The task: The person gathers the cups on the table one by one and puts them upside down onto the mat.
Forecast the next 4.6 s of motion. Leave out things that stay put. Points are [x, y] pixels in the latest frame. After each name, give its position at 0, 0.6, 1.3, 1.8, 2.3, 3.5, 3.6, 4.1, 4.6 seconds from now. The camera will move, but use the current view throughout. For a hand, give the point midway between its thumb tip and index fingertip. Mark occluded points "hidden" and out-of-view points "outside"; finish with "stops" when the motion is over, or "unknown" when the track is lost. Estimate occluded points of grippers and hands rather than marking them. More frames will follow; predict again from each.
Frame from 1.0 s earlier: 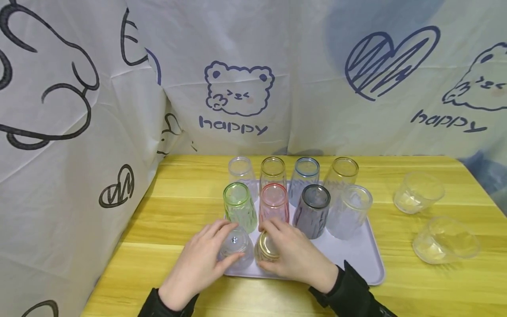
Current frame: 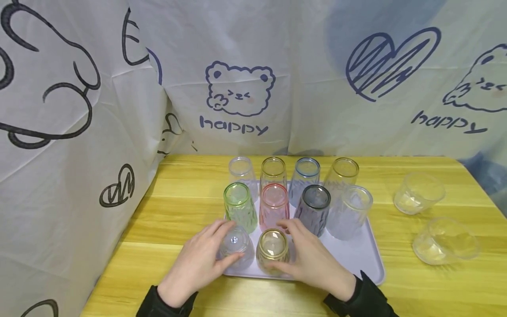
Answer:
left hand: [239, 234] [239, 234] [241, 235] [241, 235] [245, 226] [357, 235] [368, 239] [407, 250] [412, 255]
right hand: [268, 241] [268, 246] [269, 244] [270, 242] [283, 234] unknown

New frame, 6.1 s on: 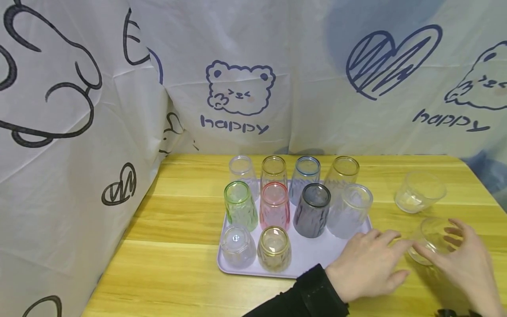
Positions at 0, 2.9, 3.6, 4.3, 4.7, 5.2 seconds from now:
clear glass cup: [437, 240] [331, 253] [330, 254] [329, 255] [326, 256] [321, 251]
left hand: [401, 253] [335, 254] [330, 253] stops
right hand: [422, 226] [333, 239] [329, 242] [352, 234] stops

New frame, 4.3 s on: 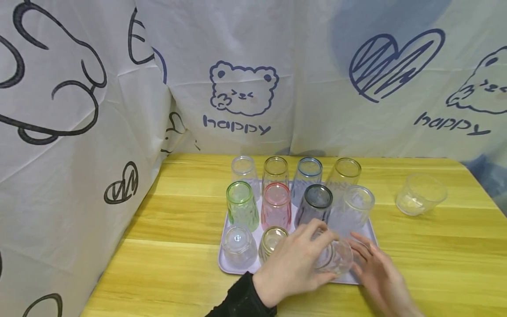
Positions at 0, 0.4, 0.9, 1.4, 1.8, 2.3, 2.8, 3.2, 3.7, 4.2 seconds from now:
clear glass cup: [331, 255] [328, 256] [323, 252] [320, 251] [316, 251] [316, 251] [315, 251] [315, 251] [314, 251] [317, 257]
left hand: [331, 252] [332, 251] [330, 250] [325, 246] [317, 243] [283, 238] [278, 239] stops
right hand: [354, 235] [357, 235] [356, 235] [351, 236] [339, 238] [320, 244] [314, 243] stops

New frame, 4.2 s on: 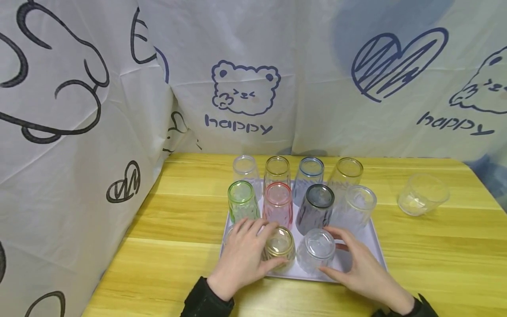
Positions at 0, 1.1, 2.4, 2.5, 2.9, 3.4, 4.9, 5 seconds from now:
left hand: [280, 239] [300, 221] [395, 201] [397, 201] [399, 203] [394, 202] [377, 196] [374, 194]
right hand: [317, 244] [362, 234] [440, 198] [438, 196] [433, 188] [422, 183] [418, 187] [419, 188]

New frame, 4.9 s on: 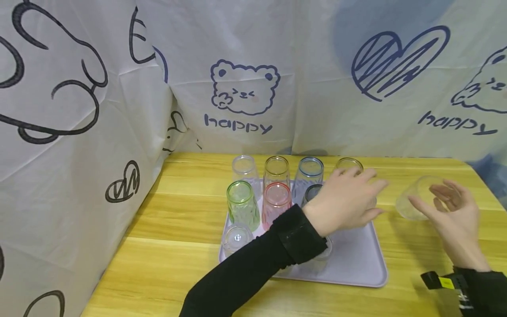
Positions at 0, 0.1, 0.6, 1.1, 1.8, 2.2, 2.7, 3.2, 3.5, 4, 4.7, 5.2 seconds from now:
clear glass tumbler: [421, 198] [421, 199] [415, 201] [392, 207] [370, 217] [363, 219] [362, 221] [361, 222] [369, 232] [370, 248] [365, 254] [361, 255]
left hand: [377, 196] [374, 194] [360, 193] [359, 203] [367, 222] [362, 222] [360, 225] [357, 224] [366, 233] [375, 249] [370, 254] [364, 252]
right hand: [419, 188] [420, 189] [423, 191] [395, 194] [379, 204] [372, 203] [368, 209] [378, 213] [396, 213] [398, 223] [388, 233] [388, 234]

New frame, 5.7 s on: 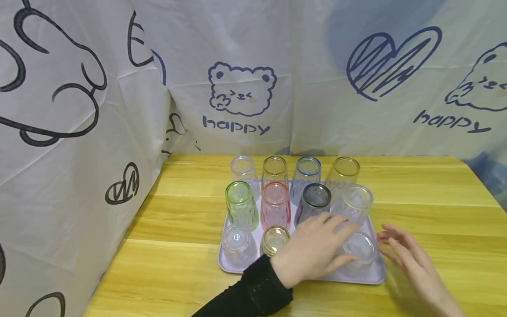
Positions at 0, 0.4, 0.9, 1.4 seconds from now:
left hand: [349, 237] [285, 227] [271, 237] [272, 236]
right hand: [376, 231] [348, 240] [344, 245] [345, 244]

